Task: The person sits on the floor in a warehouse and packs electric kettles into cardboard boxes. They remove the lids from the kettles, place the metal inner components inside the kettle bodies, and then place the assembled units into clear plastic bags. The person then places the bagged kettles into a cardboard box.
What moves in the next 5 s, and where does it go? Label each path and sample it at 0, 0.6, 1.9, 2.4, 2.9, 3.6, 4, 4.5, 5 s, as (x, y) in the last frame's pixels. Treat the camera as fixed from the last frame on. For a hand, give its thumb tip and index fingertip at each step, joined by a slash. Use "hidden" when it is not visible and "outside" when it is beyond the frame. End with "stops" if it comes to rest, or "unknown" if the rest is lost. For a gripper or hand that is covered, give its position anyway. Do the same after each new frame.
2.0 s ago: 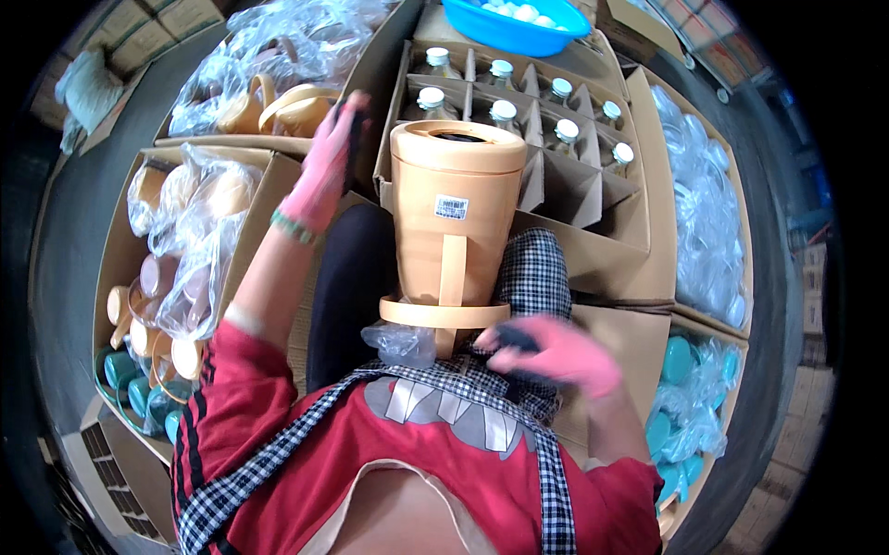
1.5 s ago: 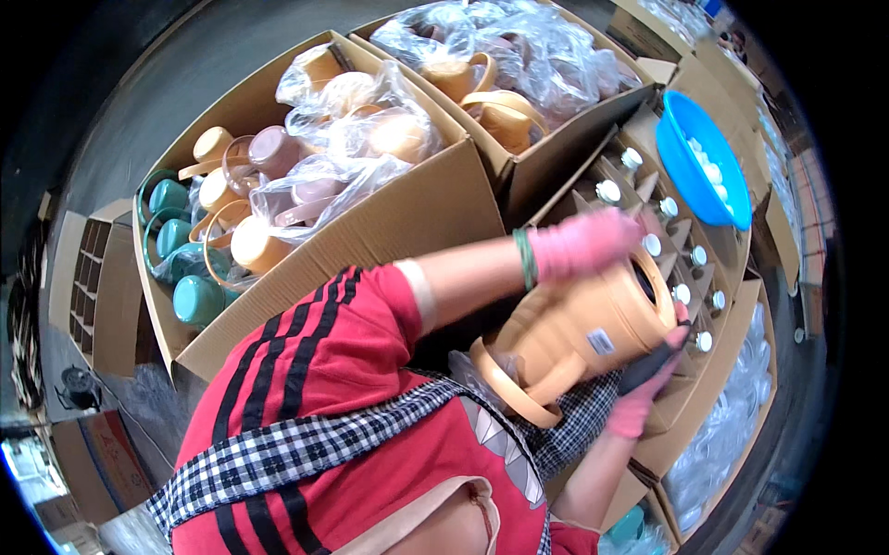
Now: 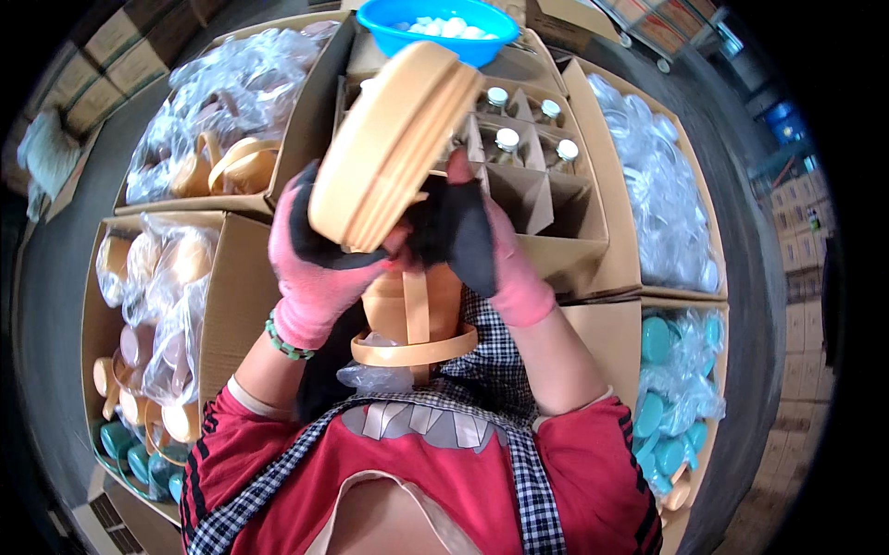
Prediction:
orange kettle body: (414, 305) (414, 305) (414, 305) (414, 305) (414, 305) (414, 305) (425, 262) stops
round orange lid with black center: (393, 146) (349, 138) (297, 149) (286, 157) (290, 205) (359, 134) (426, 167) (424, 176) (427, 177)
silver inner liner: (506, 153) (506, 153) (504, 55) (423, 116) (409, 172) (426, 202) hidden hidden hidden
left hand: (403, 235)/(325, 171) (318, 148)/(335, 136) (329, 116)/(360, 94) (285, 139)/(307, 119) (305, 175)/(336, 155) (314, 133)/(310, 111) (386, 177)/(380, 142) (371, 180)/(385, 156) (373, 140)/(395, 147)
right hand: (440, 172)/(423, 175) (529, 143)/(533, 149) (621, 128)/(598, 124) (486, 124)/(461, 125) (459, 200)/(445, 160) (472, 87)/(430, 116) (489, 123)/(453, 142) (481, 157)/(460, 163) (498, 137)/(473, 150)

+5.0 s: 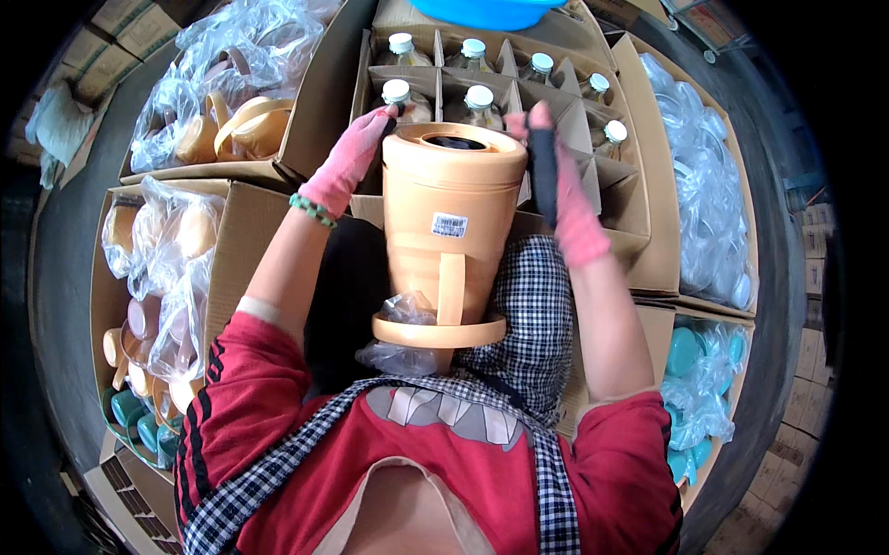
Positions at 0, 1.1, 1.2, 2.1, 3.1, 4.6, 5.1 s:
orange kettle body: (447, 243) (452, 252) (430, 250) (447, 262) (421, 274) (548, 260) (436, 286)
round orange lid with black center: (454, 148) (469, 157) (429, 156) (478, 171) (481, 212) (660, 206) (446, 178)
clear plastic bag: (399, 340) (399, 340) (399, 340) (399, 340) (399, 340) (256, 188) (160, 274)
left hand: (391, 105)/(418, 113) (415, 135)/(413, 127) (377, 121)/(401, 130) (461, 167)/(448, 156) (421, 141)/(451, 157) (139, 228)/(139, 217) (243, 347)/(219, 322)
right hand: (539, 111)/(509, 122) (535, 113)/(516, 116) (482, 155)/(474, 142) (541, 116)/(507, 133) (457, 192)/(477, 186) (564, 339)/(561, 340) (510, 294)/(518, 272)

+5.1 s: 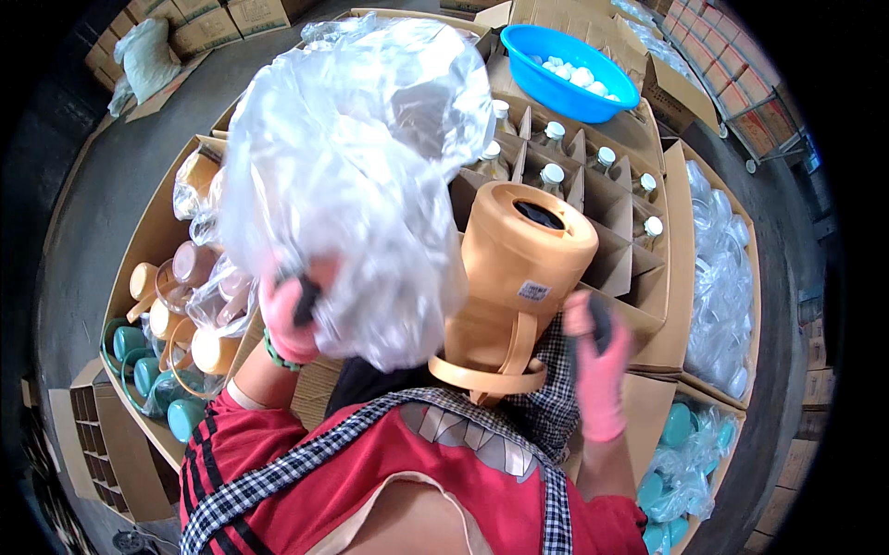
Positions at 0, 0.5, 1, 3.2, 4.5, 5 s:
orange kettle body: (514, 291) (514, 291) (514, 291) (514, 291) (522, 208) (558, 333)
clear plastic bag: (354, 187) (412, 188) (458, 183) (519, 147) (621, 260) (512, 371)
left hand: (344, 297)/(335, 266) (393, 322)/(407, 312) (319, 179)/(313, 129) (469, 183)/(469, 173) (473, 335)/(460, 267) (530, 394)/(560, 279)
right hand: (571, 312)/(573, 304) (584, 139)/(570, 139) (541, 168)/(527, 157) (579, 229)/(576, 212) (652, 253)/(660, 232) (602, 375)/(602, 352)

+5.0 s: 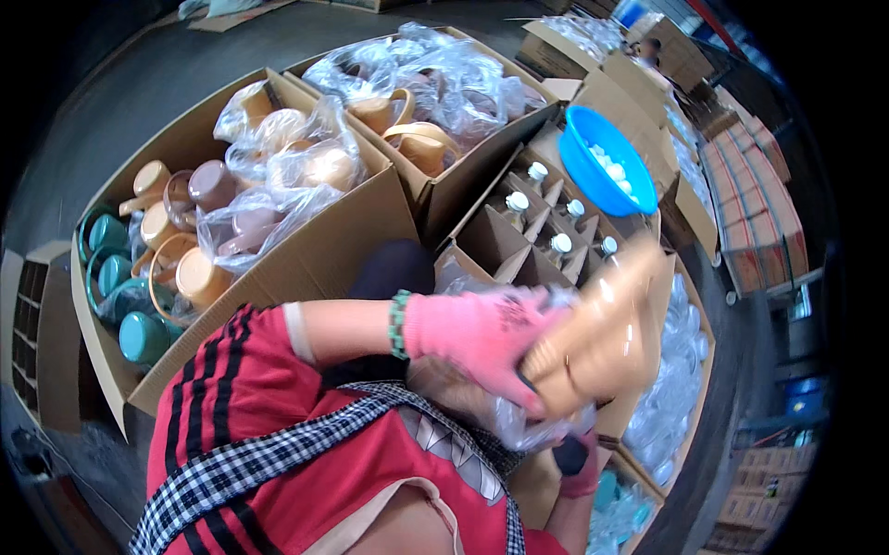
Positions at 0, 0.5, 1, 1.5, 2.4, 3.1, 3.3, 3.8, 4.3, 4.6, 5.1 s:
orange kettle body: (556, 364) (509, 340) (519, 326) (543, 288) (355, 39) (377, 112) stops
clear plastic bag: (500, 388) (486, 343) (490, 338) (508, 309) (346, 66) hidden hidden hidden hidden hidden hidden
pink kettle: (354, 72) (354, 72) (348, 71) (305, 28) (236, 200) (251, 215) (237, 201) (225, 63) hidden (622, 380) (547, 354)
clear plastic bag: (354, 65) (354, 65) (354, 65) (301, 21) (220, 203) (236, 216) (225, 201) (201, 51) (782, 472) (636, 381) (567, 377)
left hand: (522, 407)/(567, 322) (408, 99)/(400, 91) (365, 87)/(361, 97) (236, 29)/(240, 21) (149, 319)/(132, 314) (155, 324)/(136, 316) (152, 303)/(133, 297) (174, 115)/(159, 96) (729, 90)/(715, 43) (581, 371)/(583, 297) (406, 372)/(430, 323)
right hand: (563, 417)/(566, 399) (544, 391)/(555, 380) (548, 385)/(563, 380) (586, 347)/(597, 332) (404, 44)/(391, 51) (383, 96)/(394, 88) (403, 146)/(407, 125) (473, 288)/(489, 260) (587, 368)/(603, 312) (541, 363)/(536, 330) (625, 390)/(622, 368)

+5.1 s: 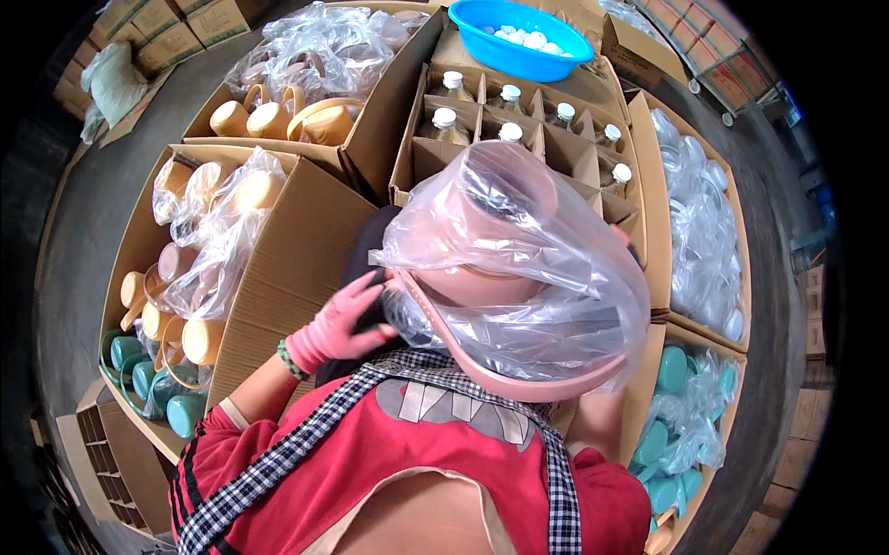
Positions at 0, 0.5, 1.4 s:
pink kettle: (500, 257) (486, 246) (504, 264)
clear plastic bag: (517, 275) (481, 269) (437, 323)
left hand: (389, 336)/(389, 279) (426, 176)/(460, 195) (418, 236)/(439, 231)
right hand: (632, 257)/(622, 233) (569, 281)/(568, 266) (524, 372)/(555, 321)

